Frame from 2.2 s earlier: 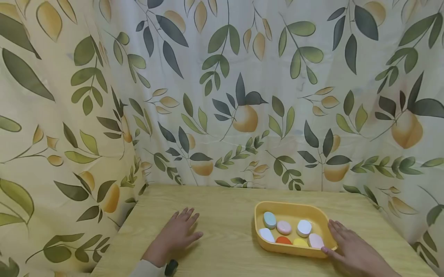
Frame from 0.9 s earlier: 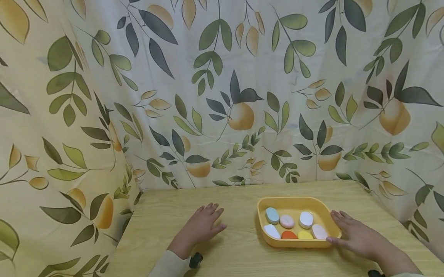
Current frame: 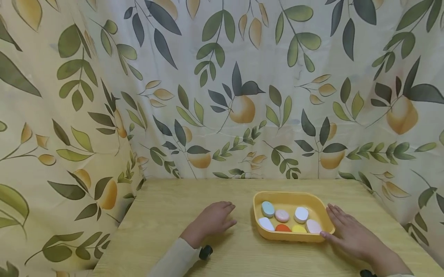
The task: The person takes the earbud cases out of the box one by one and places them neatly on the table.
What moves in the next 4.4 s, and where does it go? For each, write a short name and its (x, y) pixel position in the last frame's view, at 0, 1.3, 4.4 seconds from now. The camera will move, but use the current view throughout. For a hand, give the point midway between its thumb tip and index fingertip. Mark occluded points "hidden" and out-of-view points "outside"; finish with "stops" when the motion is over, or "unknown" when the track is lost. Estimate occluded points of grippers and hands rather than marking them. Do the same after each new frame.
light blue oval earbud case: (268, 209) (268, 209) (280, 215)
left hand: (243, 214) (277, 202) (283, 213)

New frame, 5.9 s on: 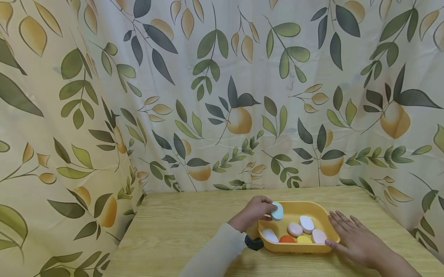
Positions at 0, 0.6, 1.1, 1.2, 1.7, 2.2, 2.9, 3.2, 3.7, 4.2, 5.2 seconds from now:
light blue oval earbud case: (277, 211) (272, 208) (264, 207) (263, 207) (256, 209) (246, 212) (237, 218) (234, 220) (232, 222) stops
left hand: (284, 205) (277, 202) (270, 201) (269, 202) (262, 204) (252, 207) (244, 214) (241, 215) stops

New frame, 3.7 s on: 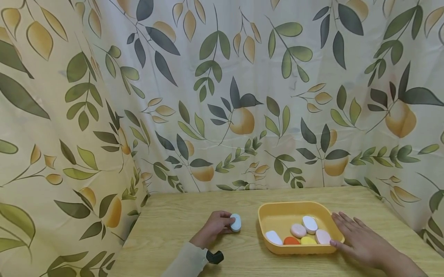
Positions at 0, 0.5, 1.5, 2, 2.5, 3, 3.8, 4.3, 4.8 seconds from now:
left hand: (243, 218) (244, 218) (244, 219) (242, 217) (244, 207) (253, 203) (270, 202) (280, 207) (291, 214)

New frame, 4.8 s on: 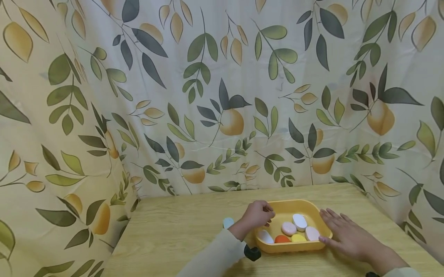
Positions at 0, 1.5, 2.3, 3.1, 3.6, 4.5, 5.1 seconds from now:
round pink earbud case: (289, 228) (289, 228) (290, 229) (289, 228) (289, 224) (283, 222) (279, 220)
left hand: (282, 213) (291, 218) (294, 227) (296, 226) (298, 222) (291, 220) (287, 218)

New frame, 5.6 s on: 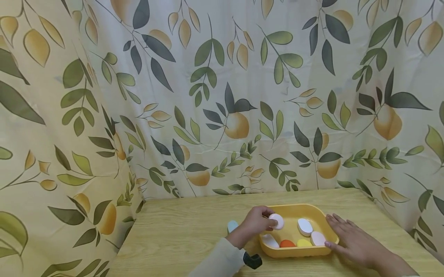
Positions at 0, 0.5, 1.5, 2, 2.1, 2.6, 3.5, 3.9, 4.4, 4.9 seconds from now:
round pink earbud case: (275, 222) (268, 220) (248, 220) (238, 221) (236, 221) (226, 223) (221, 229) stops
left hand: (284, 219) (277, 217) (257, 216) (247, 217) (245, 217) (235, 219) (228, 224) stops

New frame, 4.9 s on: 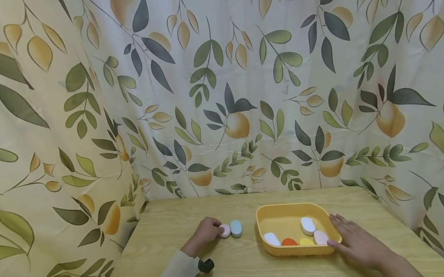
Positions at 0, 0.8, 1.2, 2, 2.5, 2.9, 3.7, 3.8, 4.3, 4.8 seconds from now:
left hand: (231, 227) (231, 216) (237, 212) (254, 205) (262, 206) (270, 209) (291, 216) (293, 217) (302, 218) (305, 223)

